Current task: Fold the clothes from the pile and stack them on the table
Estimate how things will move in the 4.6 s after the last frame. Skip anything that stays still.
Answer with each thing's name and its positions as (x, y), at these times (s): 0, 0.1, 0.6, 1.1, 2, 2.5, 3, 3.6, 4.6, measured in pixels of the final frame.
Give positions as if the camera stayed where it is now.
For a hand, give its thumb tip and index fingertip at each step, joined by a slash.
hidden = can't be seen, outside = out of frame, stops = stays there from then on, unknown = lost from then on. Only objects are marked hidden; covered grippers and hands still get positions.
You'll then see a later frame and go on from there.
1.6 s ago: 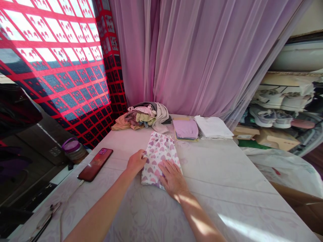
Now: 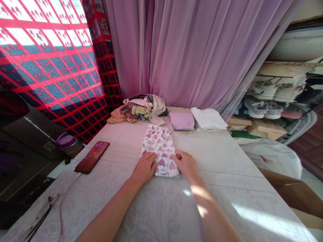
left hand: (157, 162)/(158, 156) (158, 163)/(158, 156) (158, 163)/(158, 154) (156, 162)/(158, 155) (156, 166)/(158, 168) (156, 163)/(158, 166) (157, 168)/(161, 166) (157, 172)/(160, 170) (158, 174)/(162, 168)
right hand: (173, 156)/(175, 157) (173, 156)/(174, 159) (176, 154)/(175, 150) (165, 168)/(162, 170) (164, 169)/(162, 169) (162, 171)/(159, 169) (164, 173)/(160, 173) (167, 171)/(165, 174) (177, 176)/(171, 171)

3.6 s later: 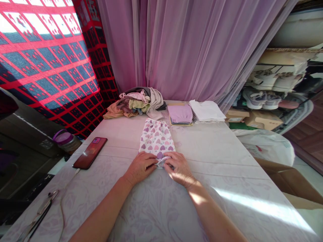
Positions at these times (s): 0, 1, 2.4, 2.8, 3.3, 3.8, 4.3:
right hand: (166, 163)/(164, 166) (176, 167)/(170, 163) (173, 167)/(168, 166) (175, 164)/(175, 167) (170, 163)/(170, 161) (177, 165)/(171, 163) (178, 168)/(173, 161)

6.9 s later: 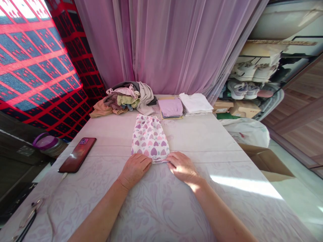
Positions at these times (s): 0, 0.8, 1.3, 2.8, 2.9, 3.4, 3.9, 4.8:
left hand: (150, 162)/(151, 162) (150, 164)/(157, 161) (148, 165)/(156, 164) (149, 165)/(157, 164) (149, 166)/(156, 164) (149, 165)/(157, 163) (151, 164)/(158, 162) (147, 160)/(151, 163)
right hand: (169, 161)/(165, 162) (168, 160)/(167, 164) (157, 117)/(157, 117) (153, 116)/(156, 122) (151, 117)/(155, 121) (156, 119)/(155, 116) (151, 137)/(148, 134) (151, 151)/(146, 147)

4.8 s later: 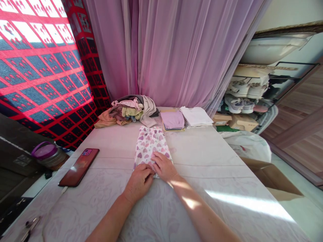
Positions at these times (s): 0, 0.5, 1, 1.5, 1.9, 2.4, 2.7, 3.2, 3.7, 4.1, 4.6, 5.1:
white shorts with pink and purple hearts: (152, 150) (152, 152) (152, 153) (151, 154) (152, 155) (155, 157) (155, 157) (155, 155) (155, 152) (154, 152) (154, 153) (154, 155)
left hand: (151, 174)/(155, 177) (140, 145)/(144, 142) (145, 136)/(148, 134) (153, 136)/(155, 134) (155, 141)/(157, 136) (155, 141)/(155, 134) (157, 141)/(153, 133) (152, 136)/(153, 130) (140, 185)/(142, 178) (135, 173)/(143, 171) (136, 171)/(139, 174) (142, 140)/(143, 142)
right hand: (155, 163)/(150, 159) (155, 163)/(151, 157) (155, 163)/(150, 157) (155, 163)/(151, 156) (161, 155)/(155, 151) (163, 133)/(163, 135) (164, 133)/(164, 130) (164, 140)/(160, 136) (172, 183)/(167, 173) (169, 180)/(164, 171) (175, 174)/(170, 176) (168, 145)/(165, 140)

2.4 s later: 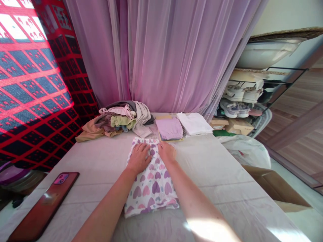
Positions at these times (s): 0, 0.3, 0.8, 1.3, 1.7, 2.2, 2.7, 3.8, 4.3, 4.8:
white shorts with pink and purple hearts: (150, 176) (151, 176) (151, 174) (150, 173) (149, 173) (150, 177) (150, 179) (147, 171) stops
left hand: (151, 155)/(151, 147) (153, 156)/(148, 145) (147, 151)/(148, 143) (132, 227)/(135, 213) (126, 206)/(136, 201) (126, 208)/(130, 211) (134, 162)/(135, 162) (146, 171)/(146, 158) stops
right hand: (159, 145)/(160, 147) (160, 145)/(160, 141) (161, 155)/(156, 149) (174, 216)/(167, 200) (169, 211)/(163, 197) (177, 205)/(171, 206) (167, 164)/(162, 156) (148, 175)/(148, 161) stops

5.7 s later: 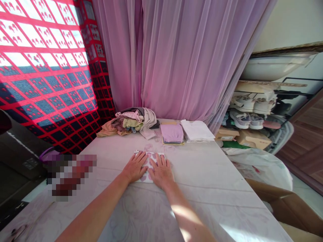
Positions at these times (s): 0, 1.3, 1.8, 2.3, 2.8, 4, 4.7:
white shorts with pink and purple hearts: (150, 167) (148, 166) (148, 163) (149, 159) (148, 168) (172, 129) (172, 131)
left hand: (146, 167)/(148, 156) (138, 180)/(140, 179) (132, 172)/(137, 172) (137, 149)/(138, 150) (146, 143)/(146, 146) (134, 148)/(136, 149) (135, 148)/(136, 149)
right hand: (148, 168)/(150, 159) (151, 169)/(151, 159) (149, 171)/(151, 159) (155, 166)/(149, 162) (156, 163)/(151, 164) (160, 134)/(167, 132) (177, 129)/(179, 127)

